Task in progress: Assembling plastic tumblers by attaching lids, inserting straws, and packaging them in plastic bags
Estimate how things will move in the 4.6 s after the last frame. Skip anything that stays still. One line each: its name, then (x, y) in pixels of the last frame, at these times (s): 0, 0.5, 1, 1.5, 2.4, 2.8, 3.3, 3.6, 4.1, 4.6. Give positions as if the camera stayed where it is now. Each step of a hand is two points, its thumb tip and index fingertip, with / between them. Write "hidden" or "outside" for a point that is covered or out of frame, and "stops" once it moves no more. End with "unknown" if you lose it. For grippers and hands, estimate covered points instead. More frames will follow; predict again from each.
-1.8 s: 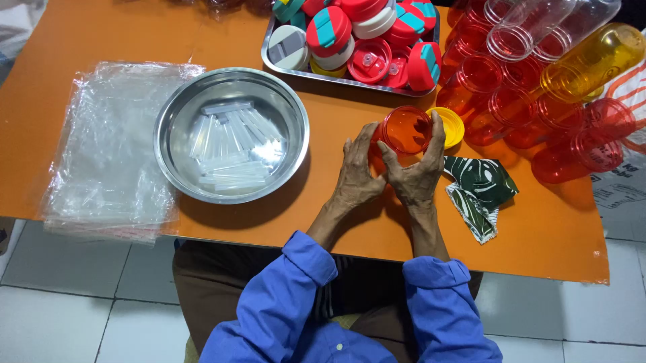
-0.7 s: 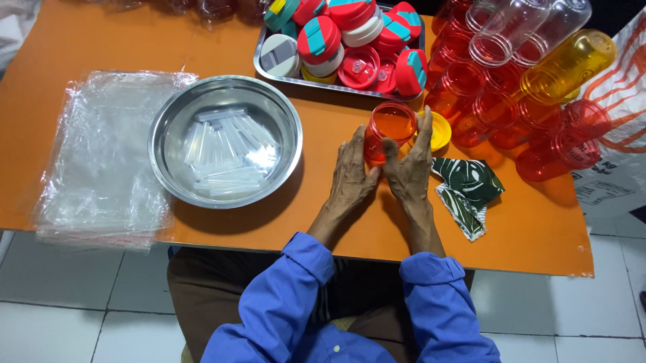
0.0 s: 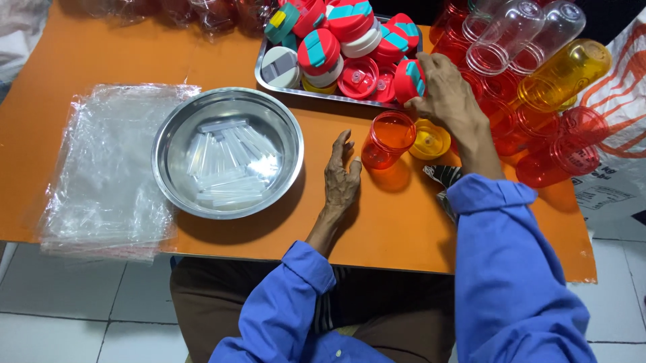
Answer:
red lid with teal flip tab: (410, 82) (404, 81) (409, 68) (395, 117) (347, 190) (339, 186) (339, 194) (337, 176) (339, 193) (345, 176)
green and white leaf-print cloth: (444, 184) (444, 184) (444, 184) (444, 184) (465, 189) (425, 202) (337, 185) (340, 187) (353, 165) (310, 199)
left hand: (354, 162)/(349, 132) (349, 164)/(350, 130) (351, 158)/(344, 135) (326, 158)/(346, 149) (327, 166)/(352, 167) (314, 167)/(343, 170) (329, 171)/(344, 167) (321, 172)/(340, 161) (319, 166)/(343, 160) (316, 168)/(338, 161)
right hand: (407, 107)/(417, 56) (402, 110)/(403, 60) (398, 88)/(414, 38) (379, 151)/(422, 85) (445, 203)/(475, 187) (431, 221)/(429, 211) (350, 193)/(343, 184) (326, 214)/(352, 199) (340, 187)/(374, 194) (325, 202)/(332, 189)

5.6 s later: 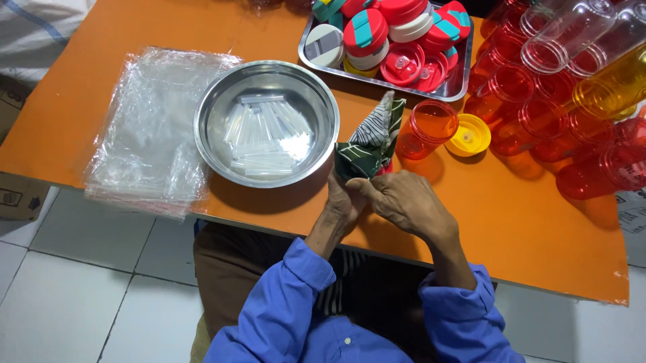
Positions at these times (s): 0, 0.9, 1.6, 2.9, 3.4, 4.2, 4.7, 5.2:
red lid with teal flip tab: (380, 168) (353, 176) (371, 164) (378, 190) (370, 188) (358, 187) (363, 172) (377, 175)
green and white leaf-print cloth: (370, 141) (361, 138) (393, 147) (379, 146) (367, 166) (372, 163) (387, 185) (461, 194)
left hand: (339, 144)/(366, 145) (344, 151)/(367, 144) (361, 150)/(375, 146) (350, 157)/(379, 137) (348, 160)/(374, 149) (355, 156)/(359, 167) (395, 181)/(352, 149) (396, 195)/(386, 154)
right hand: (353, 180)/(382, 209) (354, 169)/(356, 157) (404, 161)/(399, 139) (398, 157)/(385, 158) (361, 209)/(348, 183) (382, 184)/(373, 169) (389, 184)/(376, 189) (485, 192)/(490, 192)

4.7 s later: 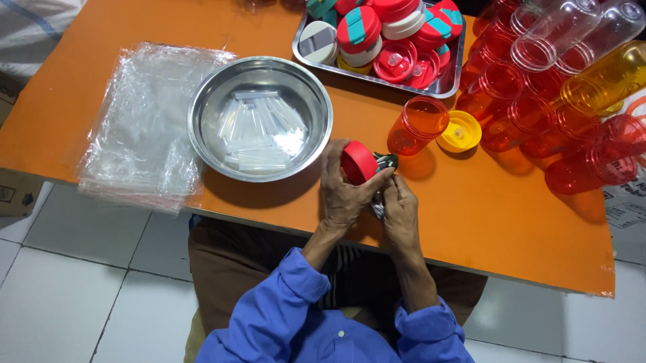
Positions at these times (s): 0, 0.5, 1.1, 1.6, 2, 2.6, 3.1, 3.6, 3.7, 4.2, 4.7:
red lid with teal flip tab: (358, 163) (372, 167) (363, 170) stops
green and white leaf-print cloth: (383, 176) (455, 186) (475, 185) (480, 188) stops
left hand: (390, 171)/(348, 139) (391, 187)/(381, 146) (376, 196)/(355, 145) (369, 185)/(344, 143) (357, 178)/(340, 145) (346, 179)/(325, 143) (326, 198)/(319, 190) (271, 153)/(270, 125) (269, 149)/(267, 121) (271, 152)/(270, 130) (271, 96)/(233, 71)
right hand: (384, 174)/(371, 180) (478, 183)/(483, 184) (483, 183)/(527, 184) (365, 189)/(378, 169) (361, 176)/(364, 161) (351, 182)/(360, 158) (350, 180)/(354, 160) (281, 129)/(283, 121) (278, 126)/(279, 118) (276, 123)/(283, 122) (281, 110)/(292, 110)

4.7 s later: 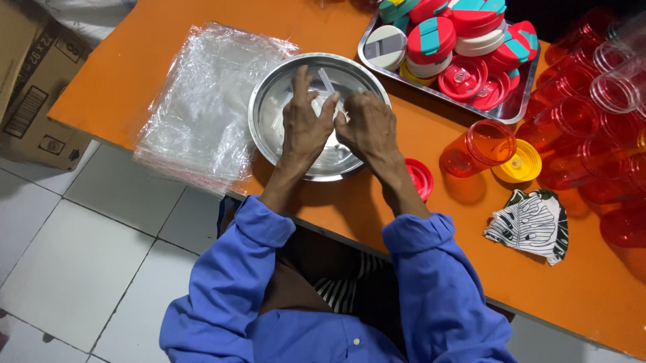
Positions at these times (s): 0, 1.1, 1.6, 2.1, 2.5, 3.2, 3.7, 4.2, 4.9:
red lid with teal flip tab: (415, 179) (411, 175) (405, 178) stops
clear plastic straw: (330, 89) (439, 151) (432, 162) (429, 165) stops
left hand: (336, 95)/(302, 65) (448, 170)/(432, 148) (420, 204)/(412, 157) (422, 201)/(415, 163) (420, 199)/(418, 166) stops
right hand: (340, 110)/(350, 112) (435, 159)/(431, 149) (425, 164)/(426, 155) (420, 168)/(423, 161) stops

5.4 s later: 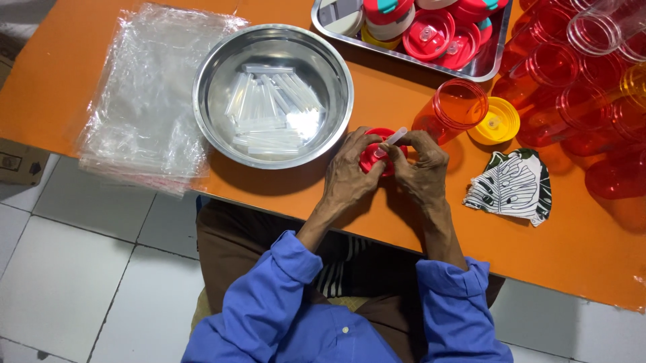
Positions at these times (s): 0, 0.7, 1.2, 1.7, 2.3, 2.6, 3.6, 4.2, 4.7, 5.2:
red lid with teal flip tab: (382, 152) (381, 153) (381, 152) (380, 152) (381, 151) (382, 151) (381, 153) (386, 156) (389, 165) (387, 173)
green and white leaf-print cloth: (510, 187) (510, 187) (510, 187) (510, 187) (510, 187) (510, 187) (510, 187) (510, 187) (507, 186) (452, 193)
left hand: (384, 163)/(383, 141) (383, 151)/(384, 147) (380, 155)/(383, 149) (380, 157)/(383, 148) (380, 156)/(382, 149) (380, 155)/(382, 149) (384, 159)/(379, 142) (398, 184)/(375, 133) (405, 194)/(378, 140) (402, 203)/(376, 145)
right hand: (385, 143)/(390, 139) (387, 143)/(386, 137) (388, 142)/(387, 138) (385, 144)/(389, 141) (383, 143)/(393, 144) (384, 143)/(393, 145) (405, 150)/(400, 135) (455, 163)/(465, 148) (488, 201)/(502, 192) (449, 210)/(458, 198)

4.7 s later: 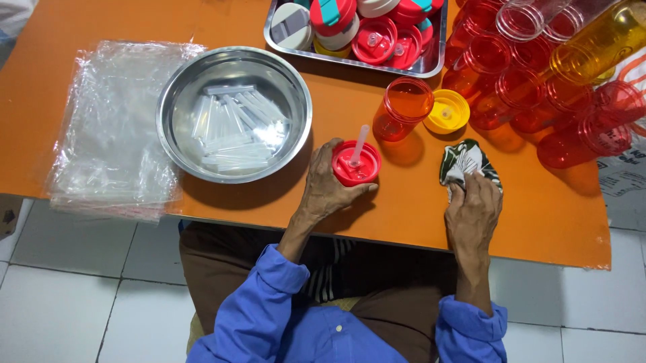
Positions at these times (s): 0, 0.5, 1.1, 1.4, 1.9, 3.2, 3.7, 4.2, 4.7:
red lid with teal flip tab: (355, 163) (352, 171) (352, 183) (348, 181) (350, 186) (346, 176) (348, 176) (346, 176) (338, 168)
green and white leaf-print cloth: (468, 168) (421, 182) (369, 166) (361, 169) (426, 136) (372, 153) (405, 128) (375, 169) (427, 174)
clear plastic straw: (359, 145) (361, 146) (384, 146) (380, 146) (378, 167) hidden (375, 160) (374, 155) (362, 144)
left hand: (374, 189)/(342, 142) (370, 197)/(339, 147) (361, 195)/(342, 158) (351, 183)/(343, 156) (346, 183)/(348, 158) (351, 178)/(332, 153) (375, 201)/(333, 153) (344, 174)/(331, 157) (328, 161)/(327, 152)
right hand: (453, 185)/(465, 175) (420, 199)/(426, 186) (387, 179)/(370, 165) (377, 178)/(356, 167) (425, 147)/(436, 130) (389, 177)/(374, 161) (417, 153)/(416, 135) (379, 170)/(374, 167) (442, 174)/(440, 173)

